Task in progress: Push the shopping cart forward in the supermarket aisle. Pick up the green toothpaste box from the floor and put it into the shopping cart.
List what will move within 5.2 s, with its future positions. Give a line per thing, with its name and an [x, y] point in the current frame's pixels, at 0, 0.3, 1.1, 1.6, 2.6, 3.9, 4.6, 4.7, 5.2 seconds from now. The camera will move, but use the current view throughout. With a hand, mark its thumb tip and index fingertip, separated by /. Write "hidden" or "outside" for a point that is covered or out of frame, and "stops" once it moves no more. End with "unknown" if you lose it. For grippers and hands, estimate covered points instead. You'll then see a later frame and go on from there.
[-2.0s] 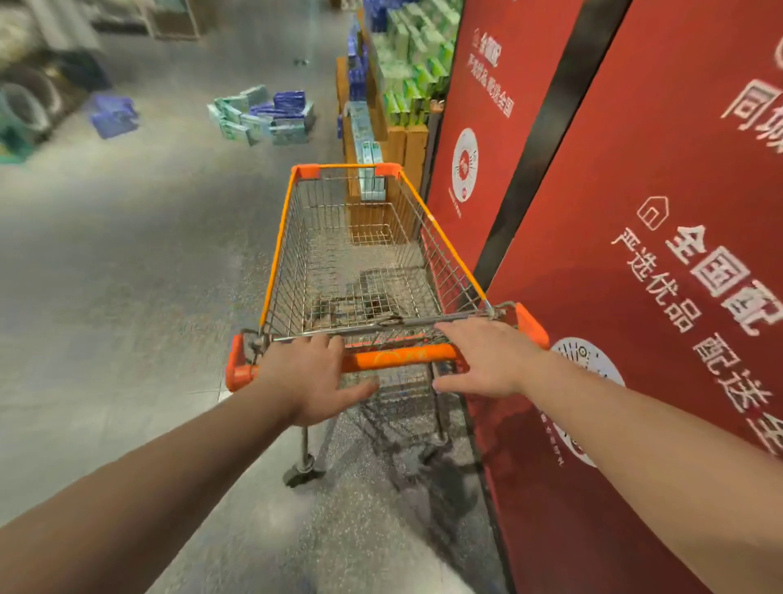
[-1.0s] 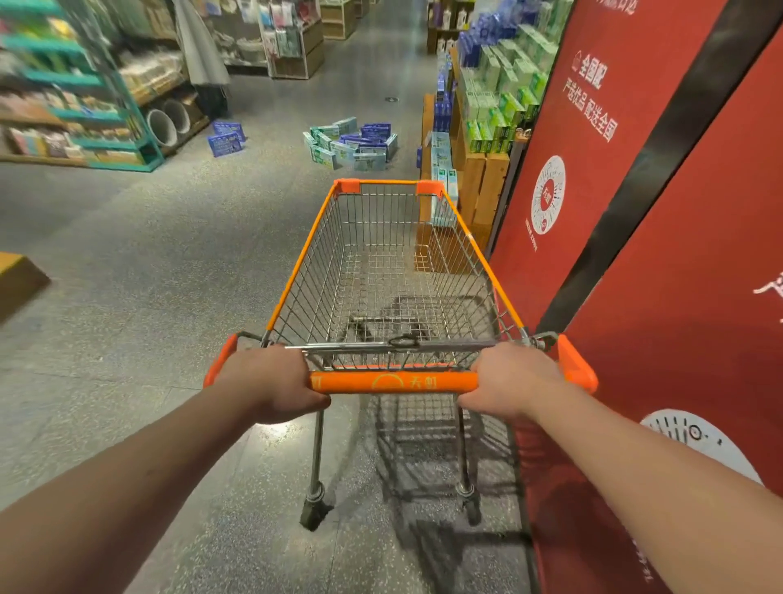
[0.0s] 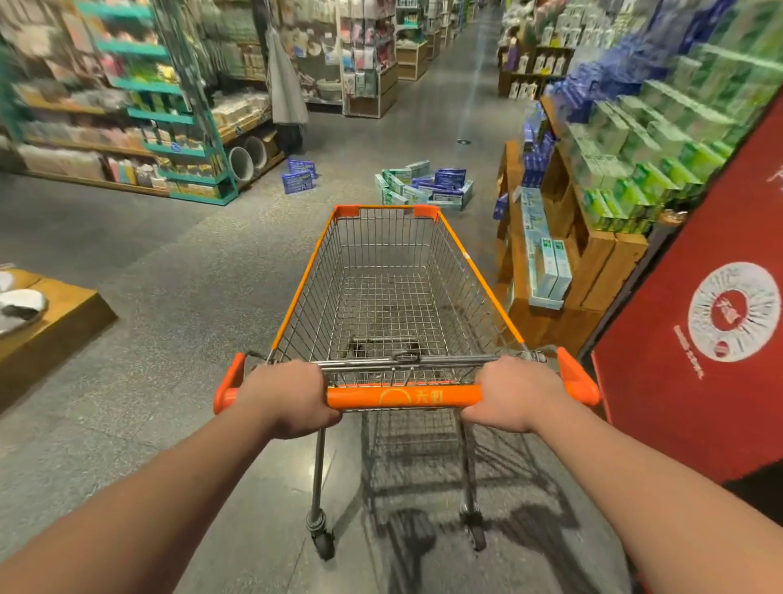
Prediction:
orange-trimmed wire shopping cart: [391, 321] [360, 248] [325, 141] [321, 110] [321, 83] [312, 166] stops
left hand: [338, 408]/[309, 400] [317, 310]/[294, 310] [300, 176]/[288, 174] [299, 139]/[289, 141] [299, 104]/[292, 104] [363, 73]/[358, 80] [415, 83]/[408, 90] [415, 88]/[410, 93] [407, 122]/[401, 126]
right hand: [460, 409]/[493, 404] [413, 310]/[436, 310] [357, 175]/[368, 179] [344, 137]/[354, 138] [335, 103]/[344, 102] [371, 78]/[377, 84] [420, 84]/[424, 86] [419, 89]/[423, 91] [411, 125]/[413, 126]

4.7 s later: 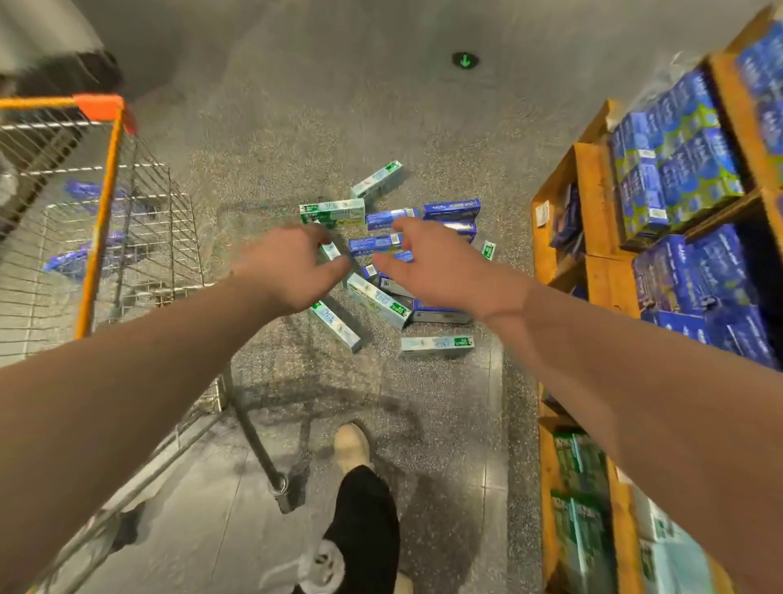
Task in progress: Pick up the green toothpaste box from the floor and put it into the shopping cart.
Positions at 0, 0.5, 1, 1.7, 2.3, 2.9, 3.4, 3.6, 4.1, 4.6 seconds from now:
green Darlie toothpaste box: [335, 325] [335, 325] [330, 315] [332, 325] [339, 329] [338, 329] [323, 340] [311, 345] [326, 341] [336, 336]
green Darlie toothpaste box: [379, 300] [379, 300] [379, 300] [372, 304] [375, 305] [353, 318] [351, 321] [346, 316] [347, 314] [342, 321]
left hand: [353, 251]/[332, 234] [337, 240]/[321, 234] [337, 299]/[321, 303] [337, 308]/[329, 316] [340, 312]/[329, 318] [342, 312]/[335, 318] [321, 320]/[312, 329] [307, 326]/[302, 337] [322, 324]/[316, 334] [334, 321]/[333, 322]
right hand: [374, 254]/[394, 220] [352, 241]/[360, 220] [342, 297]/[342, 288] [342, 291]/[346, 288] [366, 303]/[353, 278] [343, 317]/[343, 303] [358, 319]/[336, 325] [353, 318]/[337, 316] [337, 315]/[343, 305] [333, 324]/[338, 317]

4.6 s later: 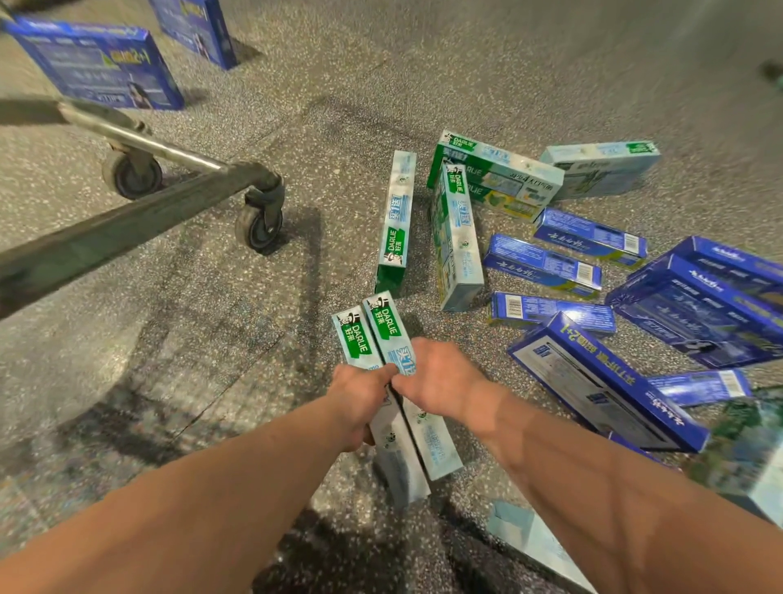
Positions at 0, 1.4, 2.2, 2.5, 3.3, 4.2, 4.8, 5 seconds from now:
green Darlie toothpaste box: [380, 404] hidden hidden hidden outside hidden hidden hidden
green Darlie toothpaste box: [412, 383] hidden hidden hidden outside outside outside outside

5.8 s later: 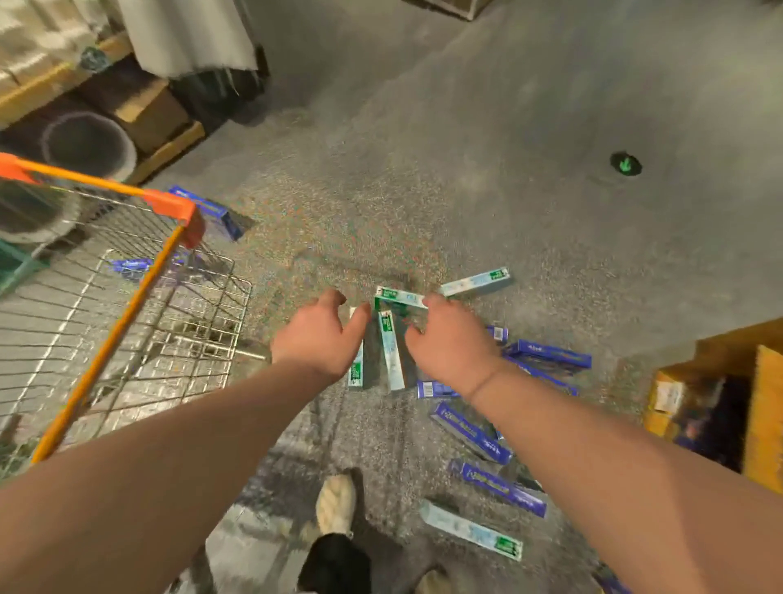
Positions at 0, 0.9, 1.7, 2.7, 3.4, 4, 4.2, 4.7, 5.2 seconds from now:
green Darlie toothpaste box: [356, 349] [356, 350] [352, 357] [363, 356] [368, 357] [371, 360] [372, 359] [399, 359] hidden
green Darlie toothpaste box: [390, 349] [390, 354] [392, 359] [374, 375] [368, 371] [371, 373] [372, 373] [398, 379] hidden
left hand: [366, 300]/[341, 299] [370, 339]/[352, 329] [361, 353]/[342, 324] [365, 361]/[377, 345] [361, 384]/[364, 348] [366, 386]/[367, 357] [365, 384]/[368, 356] [388, 397]/[397, 332] unknown
right hand: [409, 327]/[423, 312] [381, 350]/[397, 342] [384, 366]/[396, 356] [380, 381]/[375, 366] [370, 380]/[375, 343] [381, 381]/[375, 354] [381, 382]/[378, 356] [416, 394]/[409, 343] [18, 501]/outside

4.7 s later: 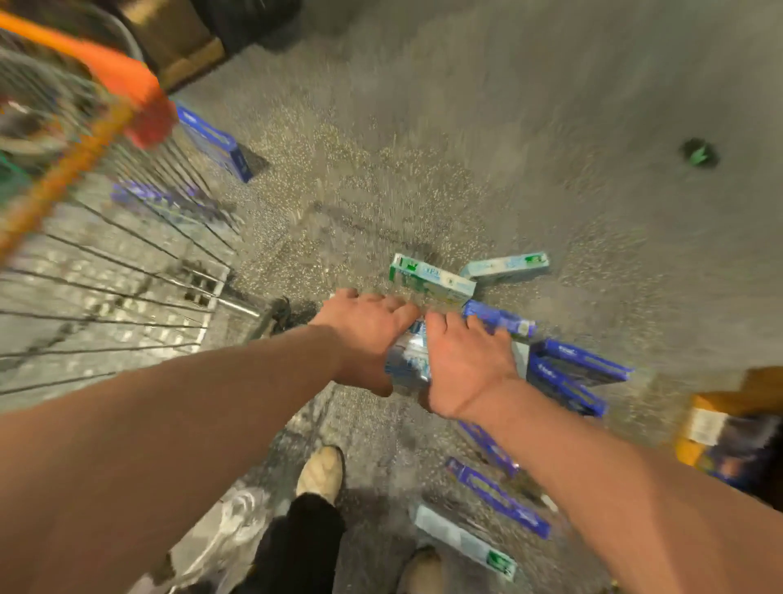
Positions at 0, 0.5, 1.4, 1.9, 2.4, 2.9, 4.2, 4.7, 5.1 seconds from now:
green Darlie toothpaste box: [416, 339] hidden outside outside [16, 374] [18, 394] outside hidden hidden
green Darlie toothpaste box: [411, 365] hidden outside outside outside [1, 433] outside hidden hidden

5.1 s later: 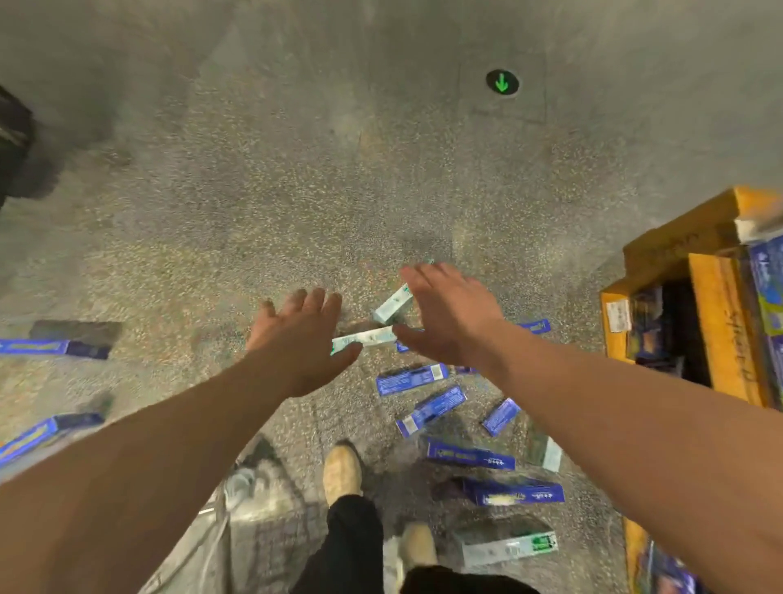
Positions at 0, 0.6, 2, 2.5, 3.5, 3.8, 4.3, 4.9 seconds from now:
green Darlie toothpaste box: [361, 339] [361, 339] [361, 339] [361, 339] [361, 339] [349, 343] [349, 338] [344, 335]
green Darlie toothpaste box: [412, 291] [408, 294] [336, 304] [367, 276] [344, 320] [345, 321] [346, 321] [344, 312]
left hand: [362, 340]/[337, 288] [371, 338]/[359, 303] [328, 323]/[316, 321] [358, 311]/[346, 298] [336, 333]/[329, 322] [349, 348]/[329, 319] [336, 352]/[331, 317] [319, 359]/[309, 303]
right hand: [392, 323]/[404, 258] [404, 307]/[391, 278] [351, 307]/[353, 295] [345, 290]/[356, 296] [345, 333]/[350, 324] [357, 358]/[344, 308] [361, 343]/[353, 320] [356, 340]/[339, 289]

